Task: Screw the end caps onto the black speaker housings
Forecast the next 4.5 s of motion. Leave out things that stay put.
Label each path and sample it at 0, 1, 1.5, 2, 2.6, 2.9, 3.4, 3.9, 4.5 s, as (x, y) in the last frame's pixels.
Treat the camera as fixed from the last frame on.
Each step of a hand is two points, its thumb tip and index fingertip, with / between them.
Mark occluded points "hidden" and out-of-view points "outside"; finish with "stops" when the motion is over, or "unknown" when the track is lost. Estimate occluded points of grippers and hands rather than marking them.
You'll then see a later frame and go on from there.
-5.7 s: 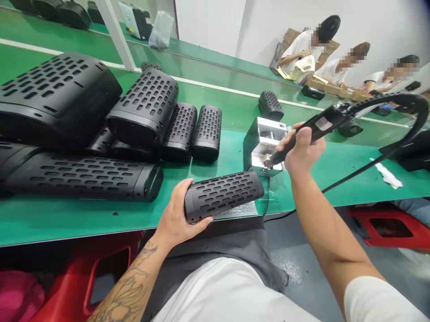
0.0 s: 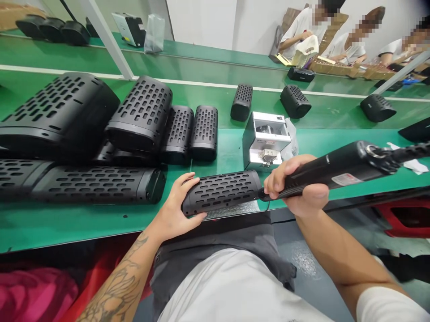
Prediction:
black electric screwdriver: (322, 173) (321, 124) (321, 130) (320, 130) (306, 129) (308, 132) (333, 183) (277, 183) (268, 185)
left hand: (200, 209)/(199, 179) (208, 210)/(199, 180) (209, 211)/(195, 179) (208, 211)/(194, 182) (207, 211)/(193, 184) (207, 211)/(194, 184) (210, 213)/(195, 183) stops
right hand: (316, 190)/(288, 174) (320, 122)/(303, 122) (308, 126)/(295, 129) (312, 126)/(299, 128) (305, 125)/(294, 129) (303, 127)/(291, 131) (375, 207)/(308, 163) (254, 211)/(245, 192) (249, 226)/(239, 201)

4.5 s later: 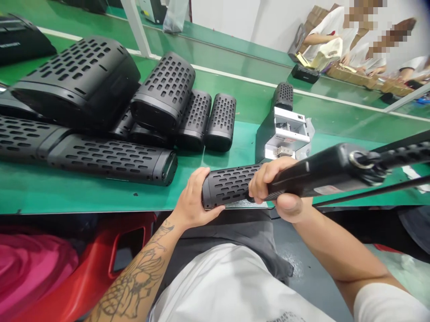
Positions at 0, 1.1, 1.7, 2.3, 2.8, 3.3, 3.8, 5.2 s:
black electric screwdriver: (314, 175) (395, 147) (275, 181) (268, 195) (261, 204) (359, 128) (336, 131) (369, 165)
black slotted speaker housing: (234, 186) (242, 185) (225, 189) (223, 189) (220, 191) (238, 203) (238, 191) (229, 183)
left hand: (221, 204)/(209, 169) (223, 205)/(213, 168) (225, 207)/(214, 169) (228, 208)/(215, 166) (228, 208)/(215, 174) (214, 212)/(236, 189) (227, 200)/(235, 179) (215, 199)/(199, 165)
right hand: (291, 214)/(273, 189) outside/(365, 132) (234, 214)/(232, 190) (217, 243)/(223, 200) (226, 261)/(230, 213) (360, 114)/(335, 118) (329, 123)/(313, 131) (352, 175)/(322, 165)

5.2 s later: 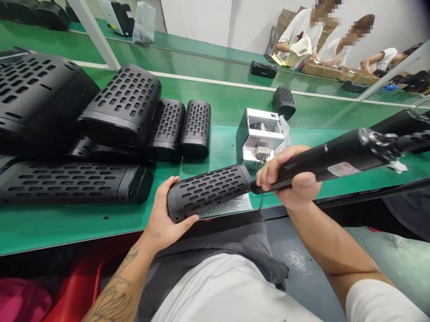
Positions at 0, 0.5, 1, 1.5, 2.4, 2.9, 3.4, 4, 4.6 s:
black electric screwdriver: (319, 163) (304, 162) (306, 166) (303, 125) (274, 181) (250, 171) (263, 172) (301, 128) hidden
black slotted speaker housing: (209, 191) (209, 192) (209, 192) (210, 192) (206, 195) (200, 197) (203, 197) (216, 193) (199, 200)
left hand: (195, 210)/(175, 177) (196, 212)/(174, 176) (196, 212)/(175, 177) (196, 211)/(177, 180) (200, 213)/(179, 179) (202, 214)/(176, 176) (201, 214)/(169, 177) (198, 214)/(182, 178) (202, 215)/(184, 178)
right hand: (302, 176)/(282, 165) (276, 179)/(269, 169) (291, 182)/(275, 172) (290, 120)/(283, 128) (257, 217)/(235, 187) (213, 204)/(218, 194) (244, 192)/(233, 175) (289, 121)/(283, 129) unknown

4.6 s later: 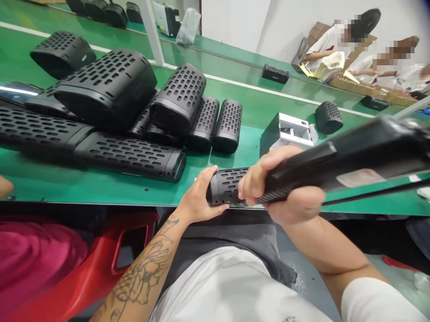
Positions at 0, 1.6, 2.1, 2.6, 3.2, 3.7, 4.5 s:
black electric screwdriver: (329, 167) hidden (419, 141) (338, 133) outside (373, 165) (343, 166)
black slotted speaker housing: (232, 186) (289, 56) (277, 76) (281, 92) stops
black slotted speaker housing: (179, 97) (179, 97) (179, 97) (210, 134) (245, 176) (238, 178) (239, 179)
left hand: (224, 203)/(217, 166) (272, 85)/(256, 75) (261, 99)/(253, 91) unknown

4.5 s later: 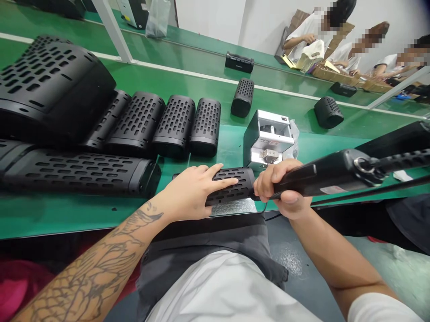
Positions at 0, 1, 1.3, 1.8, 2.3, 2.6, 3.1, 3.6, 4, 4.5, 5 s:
black electric screwdriver: (312, 177) (340, 137) (336, 143) (344, 172) (414, 192) outside hidden (314, 186) (274, 180) (270, 175) (328, 126)
black slotted speaker housing: (218, 186) (216, 188) (216, 188) (217, 187) (230, 187) (228, 190) (219, 191) (210, 193) (206, 194) (206, 193) (221, 190)
left hand: (205, 202)/(234, 182) (197, 204)/(175, 169) (199, 204)/(177, 170) (192, 203)/(177, 170) (254, 206)/(264, 191) (252, 202)/(261, 200) (233, 210)/(241, 212) (200, 214)/(188, 173) (199, 211)/(188, 173) (198, 209)/(189, 174) (203, 208)/(194, 179)
right hand: (280, 201)/(276, 188) (335, 131)/(318, 131) (332, 138)/(316, 135) (341, 162)/(331, 165) outside/(392, 172) unknown

